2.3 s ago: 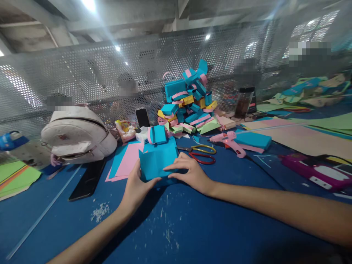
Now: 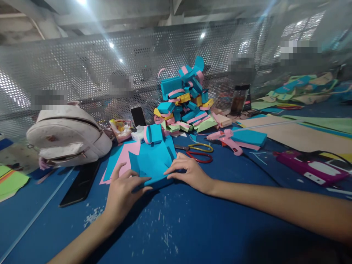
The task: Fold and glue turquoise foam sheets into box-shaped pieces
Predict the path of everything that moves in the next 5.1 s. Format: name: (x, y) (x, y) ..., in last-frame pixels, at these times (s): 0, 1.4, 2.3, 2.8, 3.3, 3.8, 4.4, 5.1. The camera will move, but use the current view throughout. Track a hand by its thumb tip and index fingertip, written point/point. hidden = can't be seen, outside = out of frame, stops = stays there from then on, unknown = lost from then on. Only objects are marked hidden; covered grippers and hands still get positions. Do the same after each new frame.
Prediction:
partly folded turquoise foam sheet: (152, 168) (153, 169) (149, 169) (149, 173) (149, 169) (149, 176) (148, 175) (146, 177)
left hand: (150, 185)/(151, 178) (157, 184)/(157, 186) (151, 190)/(156, 188) (143, 197)/(152, 192) (155, 193)/(161, 187) (143, 200)/(150, 192) (140, 199)/(146, 194) (149, 192)/(146, 193)
right hand: (167, 176)/(166, 177) (167, 180)/(166, 178) (166, 181)/(164, 186) (170, 182)/(169, 187) (165, 188)/(162, 189) (172, 188)/(162, 183) (173, 186)/(172, 185) (159, 186)/(161, 187)

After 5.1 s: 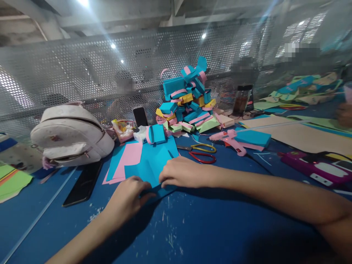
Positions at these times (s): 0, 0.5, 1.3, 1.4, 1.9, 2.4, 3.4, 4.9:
partly folded turquoise foam sheet: (150, 177) (151, 170) (154, 175) (153, 175) (151, 172) (154, 176) (157, 177) (155, 178)
left hand: (153, 192)/(150, 193) (148, 181)/(149, 188) (151, 195)/(148, 194) (149, 198)/(148, 194) (156, 193)/(158, 186) (150, 195)/(150, 191) (155, 183)/(153, 191) (148, 206)/(152, 195)
right hand: (164, 186)/(165, 187) (164, 176)/(163, 178) (173, 181)/(171, 180) (174, 184)/(168, 178) (163, 194)/(160, 189) (168, 190)/(168, 181) (173, 190)/(171, 181) (180, 183)/(170, 184)

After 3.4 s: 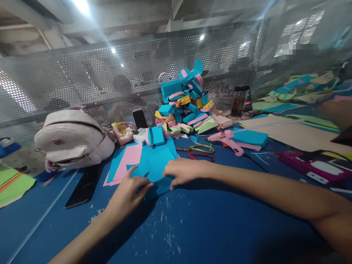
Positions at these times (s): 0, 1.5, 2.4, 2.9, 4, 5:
partly folded turquoise foam sheet: (156, 177) (154, 179) (145, 152) (140, 152) (146, 159) (145, 163)
left hand: (153, 183)/(151, 191) (147, 206)/(150, 196) (144, 175)/(145, 152) (140, 167)/(147, 174) (146, 179)/(139, 154) (142, 176)/(143, 157)
right hand: (171, 191)/(169, 182) (177, 183)/(169, 184) (153, 173)/(155, 180) (159, 173)/(157, 183) (150, 185)/(147, 189) (145, 179)/(153, 180)

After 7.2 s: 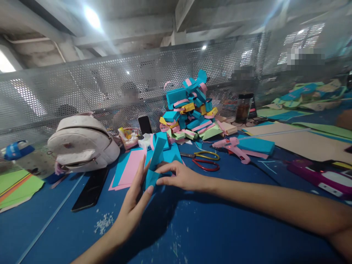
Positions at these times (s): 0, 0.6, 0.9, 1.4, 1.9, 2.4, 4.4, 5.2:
partly folded turquoise foam sheet: (155, 163) (158, 165) (161, 166) (160, 167) (160, 164) (159, 157) (151, 169) (154, 156)
left hand: (153, 185)/(143, 158) (151, 185)/(148, 163) (154, 187)/(154, 167) (153, 191)/(155, 170) (158, 192)/(156, 169) (157, 184)/(139, 157) (156, 189)/(148, 167) (147, 173)/(148, 161)
right hand: (155, 184)/(148, 183) (151, 184)/(152, 185) (152, 181)/(153, 188) (152, 182)/(154, 190) (155, 176)/(171, 186) (158, 171)/(165, 179) (165, 162)/(173, 164) (165, 156)/(170, 160)

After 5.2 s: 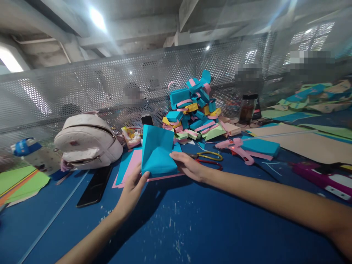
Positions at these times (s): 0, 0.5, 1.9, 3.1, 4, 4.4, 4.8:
partly folded turquoise foam sheet: (158, 154) (156, 156) (157, 162) (153, 173) (149, 188) (147, 188) (148, 176)
left hand: (151, 171)/(152, 160) (151, 175)/(150, 157) (150, 171)/(148, 154) (152, 184)/(150, 152) (153, 209)/(157, 166) (152, 204)/(151, 159) (154, 188)/(143, 158)
right hand: (169, 155)/(174, 158) (170, 155)/(173, 158) (167, 167)/(162, 160) (160, 181)/(162, 183) (154, 195)/(155, 190) (155, 191)/(154, 190) (161, 179)/(163, 178)

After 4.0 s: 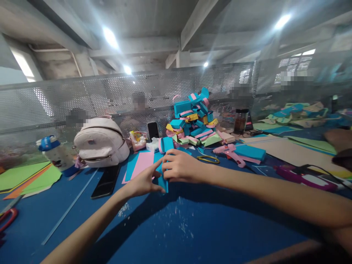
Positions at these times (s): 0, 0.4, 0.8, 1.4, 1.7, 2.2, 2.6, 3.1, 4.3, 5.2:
partly folded turquoise foam sheet: (162, 176) (161, 175) (162, 166) (170, 177) (175, 181) (173, 176) (176, 180) (179, 180) (183, 180) (179, 175)
left hand: (166, 192)/(168, 160) (165, 187)/(163, 154) (166, 175)/(158, 152) (166, 179)/(170, 169) (165, 184)/(174, 176) (168, 180)/(167, 166) (170, 184)/(173, 170) (166, 176)/(169, 164) (171, 183)/(171, 161) (167, 179)/(165, 159)
right hand: (166, 180)/(167, 177) (168, 177)/(167, 176) (172, 168)/(174, 167) (172, 177)/(171, 177) (175, 179)/(174, 181) (176, 177)/(178, 177) (177, 179)/(179, 180) (179, 168)/(182, 170) (182, 161)/(184, 166) (181, 162)/(183, 164)

